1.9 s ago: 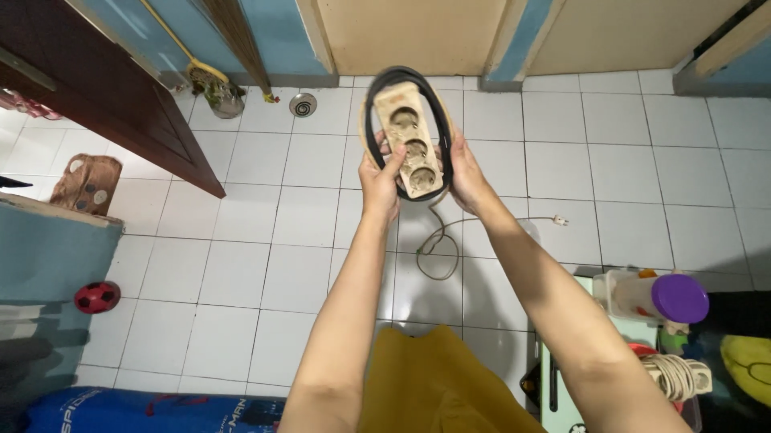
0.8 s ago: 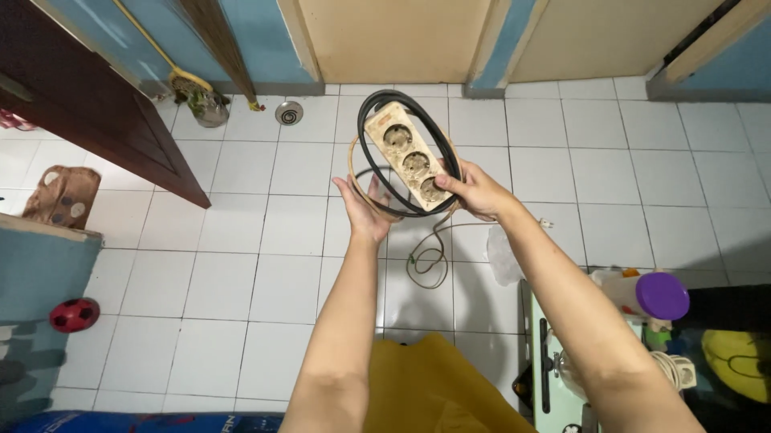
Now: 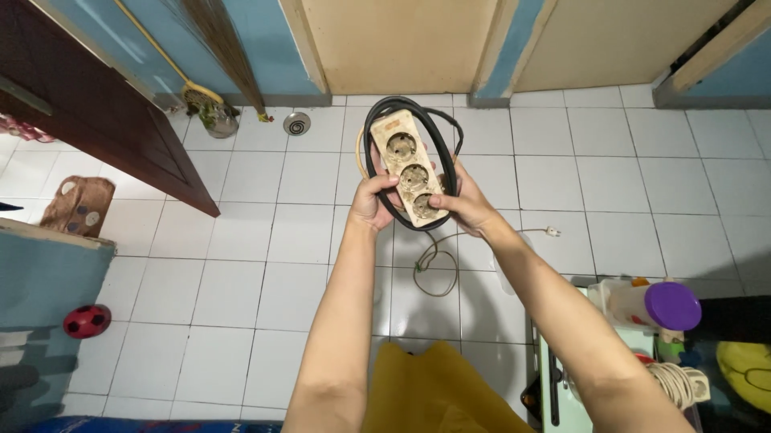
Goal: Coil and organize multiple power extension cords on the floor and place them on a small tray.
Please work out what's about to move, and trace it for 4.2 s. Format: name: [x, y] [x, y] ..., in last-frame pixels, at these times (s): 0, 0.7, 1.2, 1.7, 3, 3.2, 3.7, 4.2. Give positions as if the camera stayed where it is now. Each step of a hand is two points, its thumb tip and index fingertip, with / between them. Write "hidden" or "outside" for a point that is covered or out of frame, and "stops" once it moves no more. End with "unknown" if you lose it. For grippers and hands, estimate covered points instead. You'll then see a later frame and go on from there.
power strip with black and tan cord: [408, 168] [431, 193] [415, 210] [410, 170] [382, 141] [380, 139] [382, 135] [404, 152]
left hand: [395, 181]/[392, 129] [436, 235]/[429, 133] [425, 223]/[422, 193] [410, 168]/[399, 146] [353, 129]/[356, 120] [359, 135]/[358, 125] [364, 143]/[358, 130] [361, 153]/[339, 136]
right hand: [430, 201]/[437, 149] [452, 199]/[444, 178] [440, 215]/[440, 180] [441, 172]/[433, 145] [421, 184]/[430, 148] [420, 178]/[426, 152] [426, 163]/[434, 157] [451, 170]/[453, 135]

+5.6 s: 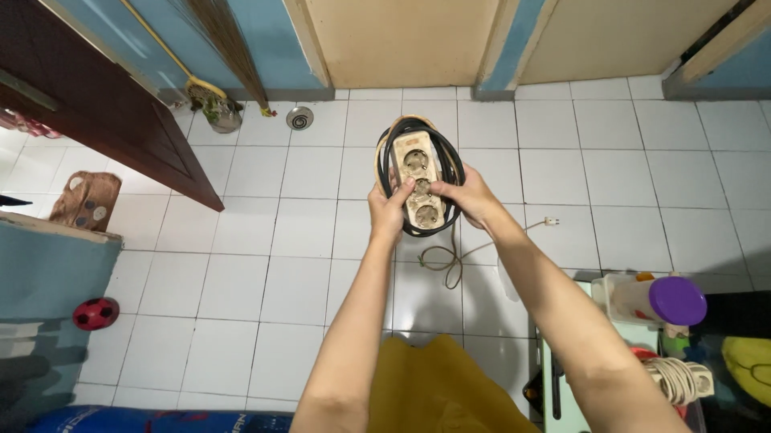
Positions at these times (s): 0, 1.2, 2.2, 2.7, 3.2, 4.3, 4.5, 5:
power strip with black and tan cord: [419, 180] [423, 176] [424, 224] [401, 188] [428, 228] [430, 208] [436, 176] [401, 169]
left hand: [410, 180]/[402, 166] [424, 188]/[436, 176] [414, 255]/[416, 216] [406, 204]/[397, 188] [419, 257]/[421, 209] [419, 231]/[433, 213] [422, 205]/[441, 187] [405, 177]/[415, 179]
right hand: [431, 186]/[433, 165] [451, 163]/[431, 162] [439, 169]/[439, 167] [423, 212]/[423, 211] [433, 203]/[440, 190] [445, 163]/[442, 161] [451, 168]/[445, 165] [439, 213]/[437, 214]

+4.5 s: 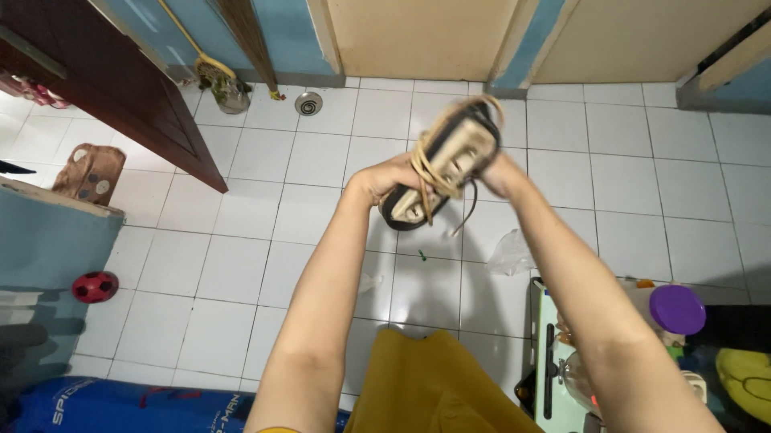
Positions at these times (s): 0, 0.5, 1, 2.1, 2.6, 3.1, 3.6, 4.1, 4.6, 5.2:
power strip with black and tan cord: [443, 165] [407, 157] [424, 206] [404, 158] [448, 204] [440, 144] [456, 129] [482, 143] [557, 136] [622, 147]
left hand: [430, 194]/[449, 177] [411, 165]/[421, 167] [411, 223]/[409, 218] [415, 176]/[409, 164] [435, 228]/[441, 211] [436, 165]/[445, 149] [452, 147]/[443, 146] [489, 165]/[480, 146] [561, 157]/[560, 139] [621, 172]/[618, 150]
right hand: [458, 157]/[452, 154] [445, 203]/[442, 204] [450, 201]/[446, 199] [443, 193]/[443, 189] [446, 176]/[443, 169] [465, 162]/[455, 164] [482, 138]/[457, 135] [504, 159]/[492, 157] [592, 175]/[561, 188] [667, 202]/[653, 197]

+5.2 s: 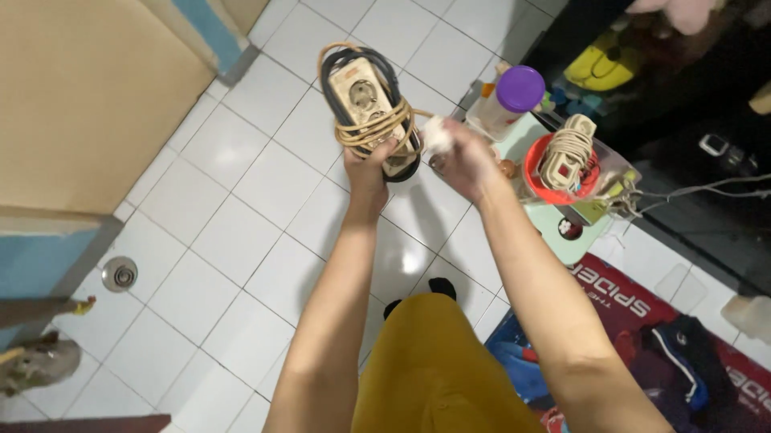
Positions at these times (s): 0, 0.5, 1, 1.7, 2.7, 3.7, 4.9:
power strip with black and tan cord: [370, 114] [440, 121] [556, 157] [576, 185] [571, 185] [572, 174] [563, 186]
power strip wrapped in cream cord: [567, 154] [567, 154] [567, 154] [521, 166] [518, 165] [522, 155] [524, 156]
left hand: [394, 141]/[371, 119] [450, 144]/[433, 123] [554, 181]/[536, 151] [550, 192]/[553, 162] [529, 185]/[546, 155] [525, 184]/[545, 150] [528, 189]/[556, 164]
right hand: [447, 120]/[435, 122] [468, 144]/[470, 131] [554, 189]/[573, 176] [573, 202]/[577, 200] [561, 204]/[580, 211] [592, 208]/[580, 206] [579, 218]/[569, 211]

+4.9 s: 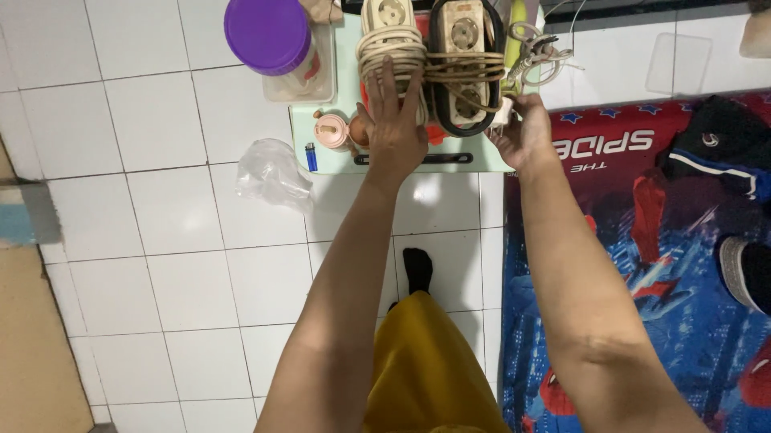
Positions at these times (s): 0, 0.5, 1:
left hand: [415, 130]/[418, 68] [416, 126]/[415, 70] [427, 126]/[403, 72]
right hand: [521, 95]/[501, 91] [515, 97]/[510, 88] [489, 80]/[494, 67]

